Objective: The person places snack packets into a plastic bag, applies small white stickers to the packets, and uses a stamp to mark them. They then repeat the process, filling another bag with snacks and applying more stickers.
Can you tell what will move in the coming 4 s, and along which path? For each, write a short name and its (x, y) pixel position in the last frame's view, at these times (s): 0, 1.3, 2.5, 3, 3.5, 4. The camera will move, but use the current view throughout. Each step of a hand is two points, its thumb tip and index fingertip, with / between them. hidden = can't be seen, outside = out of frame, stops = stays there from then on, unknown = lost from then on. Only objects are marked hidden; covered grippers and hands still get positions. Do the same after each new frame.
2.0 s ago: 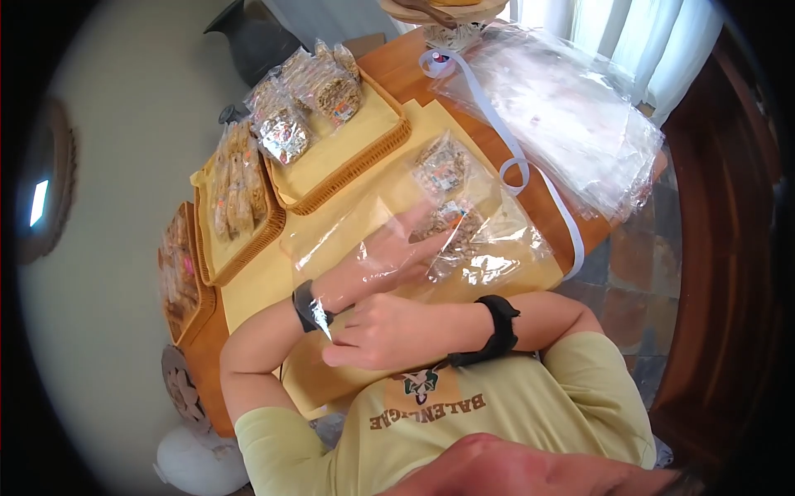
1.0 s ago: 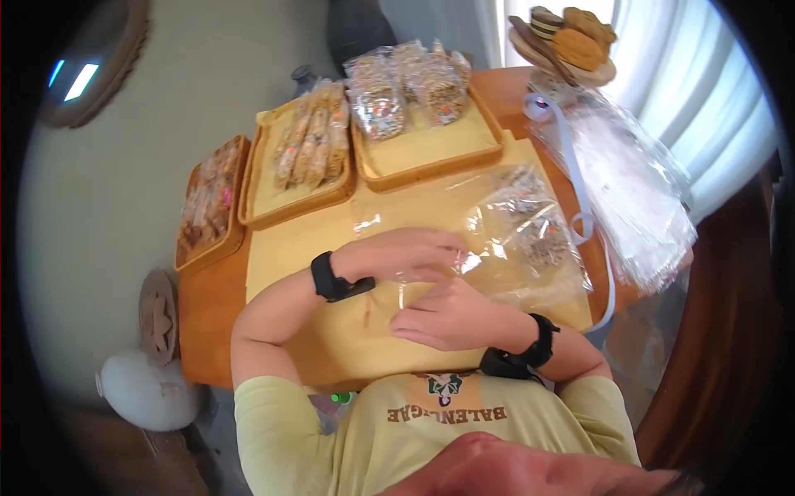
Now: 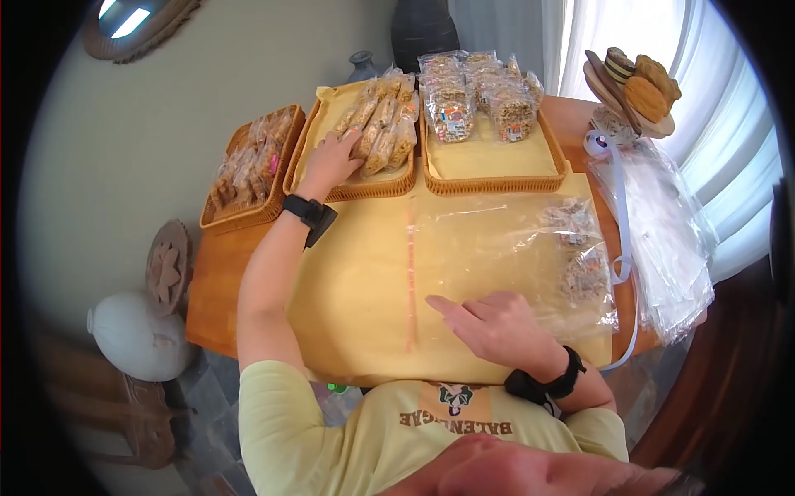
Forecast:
clear plastic bag: (509, 267) (537, 275) (536, 278) (563, 280) (571, 289) (568, 292)
yellow square snack packet: hidden (357, 202) (430, 291) (536, 276) (553, 322) (581, 330)
yellow square snack packet: hidden (366, 183) (432, 242) stops
left hand: (357, 165)/(358, 134) (348, 204)/(344, 174) (431, 272)/(435, 265) (525, 254)/(524, 246) (547, 316)/(556, 299) (583, 309)/(588, 308)
right hand: (454, 323)/(438, 299) (443, 325)/(464, 323) (444, 328)/(462, 325) (445, 334)/(461, 330) (443, 340)/(460, 334) (443, 352)/(454, 344)

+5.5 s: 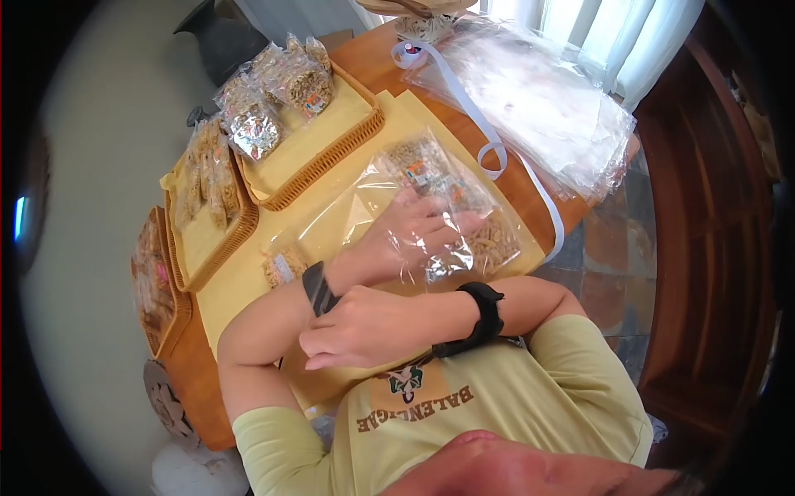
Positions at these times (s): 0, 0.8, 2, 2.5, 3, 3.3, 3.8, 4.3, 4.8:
clear plastic bag: (404, 229) (377, 251) (338, 276) (356, 254) (364, 238) (346, 235) (351, 240) (354, 244) (370, 231)
yellow square snack packet: (487, 243) hidden hidden (471, 238) stops
yellow square snack packet: (284, 267) (284, 267) (274, 275) (298, 290) (362, 178) (339, 192) (342, 192) (342, 192) (360, 177)
left hand: (444, 247)/(475, 217) (421, 248)/(452, 218) (284, 306)/(289, 274) (299, 314)/(295, 260) (359, 207)/(356, 165) (315, 242)/(319, 204) (198, 279)/(200, 265) (297, 279)/(312, 257) (363, 218)/(373, 192)
right hand: (316, 370)/(331, 347) (441, 259)/(427, 229) (403, 305)/(362, 276) (313, 357)/(326, 339) (296, 330)/(309, 319) (306, 319)/(317, 311) (318, 314)/(290, 309) (306, 314)/(318, 304) (295, 323)/(307, 310)

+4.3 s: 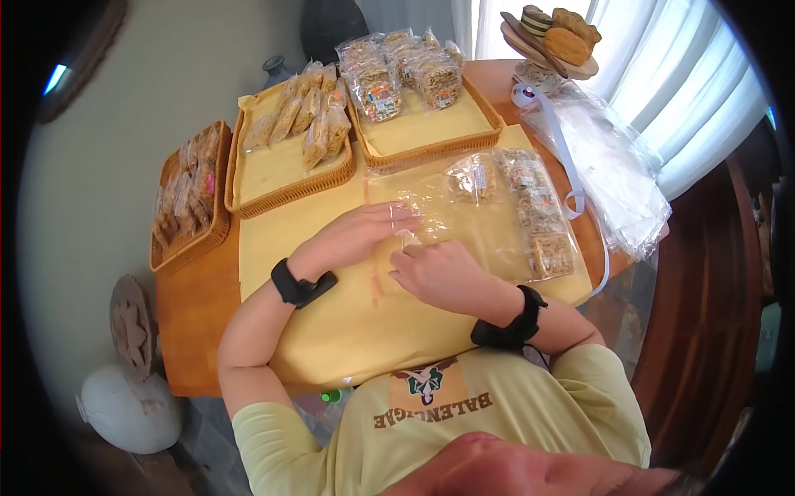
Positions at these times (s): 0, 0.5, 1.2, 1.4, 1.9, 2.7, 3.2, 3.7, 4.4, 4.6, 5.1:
clear plastic bag: (470, 226) (494, 219) (457, 224) (462, 224) (476, 225) (466, 220) (476, 217) (484, 217) stops
twisted snack packet with pink label: hidden hidden hidden hidden hidden (175, 200) (348, 239) (410, 240) (472, 249) (477, 250) (491, 242)
left hand: (390, 240)/(417, 225) (462, 211)/(478, 193) (319, 230)/(326, 218) (193, 185)/(192, 178) (185, 199)/(176, 180) (169, 199)/(162, 198) (319, 215)/(318, 230) (374, 224)/(388, 230) (440, 267)/(430, 277) (442, 267)/(457, 257) (453, 244)/(499, 242)
right hand: (397, 275)/(413, 269) (399, 276)/(414, 267) (403, 276)/(419, 272) (400, 275)/(412, 272) (400, 283)/(415, 270) (404, 282)/(415, 272) (403, 280)/(418, 272) (410, 280)/(414, 272) (419, 298)/(421, 289) (421, 297)/(420, 288) (418, 305)/(416, 297)

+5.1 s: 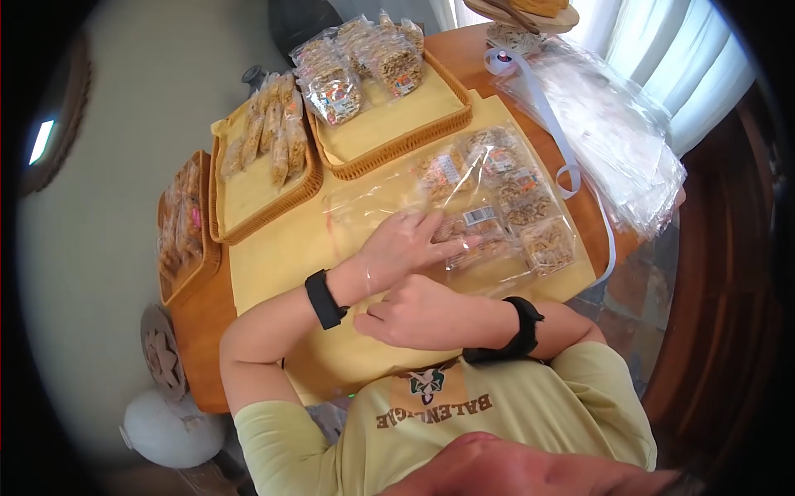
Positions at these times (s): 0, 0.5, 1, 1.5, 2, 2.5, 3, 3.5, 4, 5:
clear plastic bag: (453, 217) (408, 238) (390, 252) (387, 250) (386, 247) (398, 242) (435, 249) (450, 244) (446, 249) (467, 247)
twisted snack packet with pink label: (475, 236) (452, 229) (455, 236) stops
twisted snack packet with pink label: hidden hidden hidden hidden (150, 283) (148, 275) (318, 310) (328, 319) (387, 315) (483, 278)
left hand: (426, 247)/(476, 241) (413, 259)/(455, 239) (174, 248)/(167, 238) (185, 252)/(180, 244) (157, 260)/(146, 259) (148, 269)/(146, 281) (308, 297)/(314, 280) (319, 292)/(335, 275) (395, 282)/(417, 266) (457, 245)/(468, 230)
right hand: (382, 324)/(378, 317) (379, 331)/(386, 327) (379, 338)/(388, 328) (386, 333)/(387, 327) (385, 332)/(391, 326) (387, 333)/(392, 329) (392, 337)/(397, 331) (408, 342)/(404, 337) (410, 357)/(405, 351) (406, 367)/(410, 364)

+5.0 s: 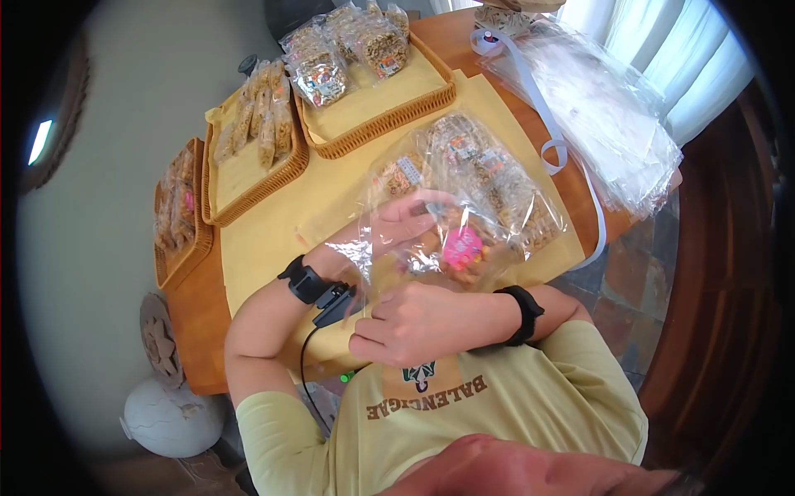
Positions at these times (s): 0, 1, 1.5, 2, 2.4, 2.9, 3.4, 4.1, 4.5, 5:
clear plastic bag: (441, 217) (432, 215) (405, 238) (411, 237) (395, 270) (421, 286) (430, 282) (443, 239) stops
seed snack packet with orange label: (456, 138) (456, 138) (456, 138) (439, 140) (384, 179) (386, 197) (386, 205) (394, 193) stops
seed snack packet with orange label: (497, 174) (497, 174) (497, 174) (487, 165) (444, 185) (450, 192) (447, 200) (453, 188) stops
yellow square snack packet: (534, 223) (534, 223) (534, 223) (526, 206) (501, 209) (510, 200) (509, 203) (511, 190) stops
yellow square snack packet: (401, 176) (401, 176) (401, 176) (395, 171) (357, 226) (376, 255) (380, 263) (388, 257) stops
twisted snack packet with pink label: (435, 210) (435, 210) (435, 210) (427, 210) (410, 242) (435, 261) (436, 266) (442, 256) stops
twisted snack packet with pink label: (457, 248) (472, 254) (455, 242) (456, 250) (452, 277) (485, 281) (492, 282) (498, 266) stops
left hand: (433, 217)/(447, 204) (414, 258)/(465, 247) (330, 293)/(354, 276) (317, 215)/(310, 207) (286, 295)/(281, 289) (341, 321)/(369, 292) (350, 322)/(366, 307) (354, 265)/(344, 268) (347, 292)/(382, 269) (354, 276)/(374, 261)
right hand: (379, 340)/(381, 336) (388, 347)/(391, 341) (446, 340)/(394, 299) (401, 340)/(367, 308) (446, 351)/(421, 336) (496, 365)/(483, 342) (507, 332)/(495, 319) (526, 261)/(534, 275) (529, 291)/(513, 268) (530, 303)/(508, 265)

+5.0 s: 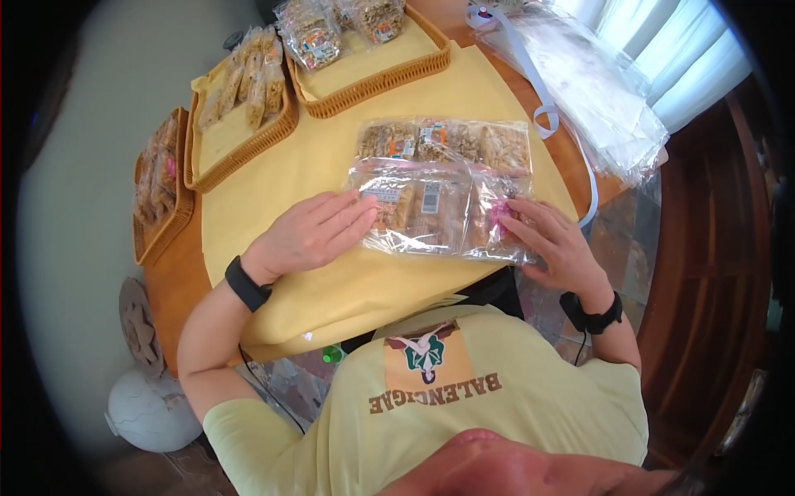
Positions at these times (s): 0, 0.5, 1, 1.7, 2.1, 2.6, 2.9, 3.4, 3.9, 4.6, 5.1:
clear plastic bag: (441, 190) (416, 172) (331, 181) (356, 222) (345, 213) (358, 215) stops
seed snack packet with orange label: (388, 141) (332, 193) (261, 270) (310, 278) (305, 261) (302, 263) (300, 276) stops
seed snack packet with orange label: (448, 141) (407, 184) (344, 253) (370, 253) (362, 252) (360, 252) stops
yellow square snack packet: (506, 146) hidden hidden (433, 231) (422, 247) (420, 241) (421, 242) (421, 242) hidden hidden hidden
yellow square snack packet: (386, 206) (341, 180) (254, 203) (302, 214) (291, 208) (295, 209) (292, 215) stops
twisted snack packet with pink label: (437, 211) (415, 176) (358, 159) (353, 184) (340, 186) stops
twisted snack packet with pink label: (497, 219) (492, 180) (457, 151) (406, 174) (388, 164) (398, 179) stops
white sticker strip roll: (548, 108) (548, 108) (548, 108) (548, 108) (548, 108) (548, 108) (537, 88) (555, 98) (521, 167) (470, 190) (473, 189)
left hand: (347, 229)/(370, 211) (302, 174)/(317, 164) (153, 159)/(174, 146) (267, 196)/(265, 189) (336, 300)/(350, 243) (334, 299)/(349, 248) (332, 299)/(338, 243) (395, 305)/(413, 253) (496, 230)/(491, 209) (471, 238)/(467, 226) (469, 245)/(458, 242)
right hand: (528, 262)/(507, 217) (525, 200)/(508, 173) (479, 83)/(452, 104) (398, 139)/(416, 151) (396, 225)/(364, 171) (457, 220)/(422, 171) (543, 119)/(533, 81) (568, 113)/(566, 110) (541, 205)/(528, 148) (489, 231)/(483, 165) (486, 231)/(475, 206)

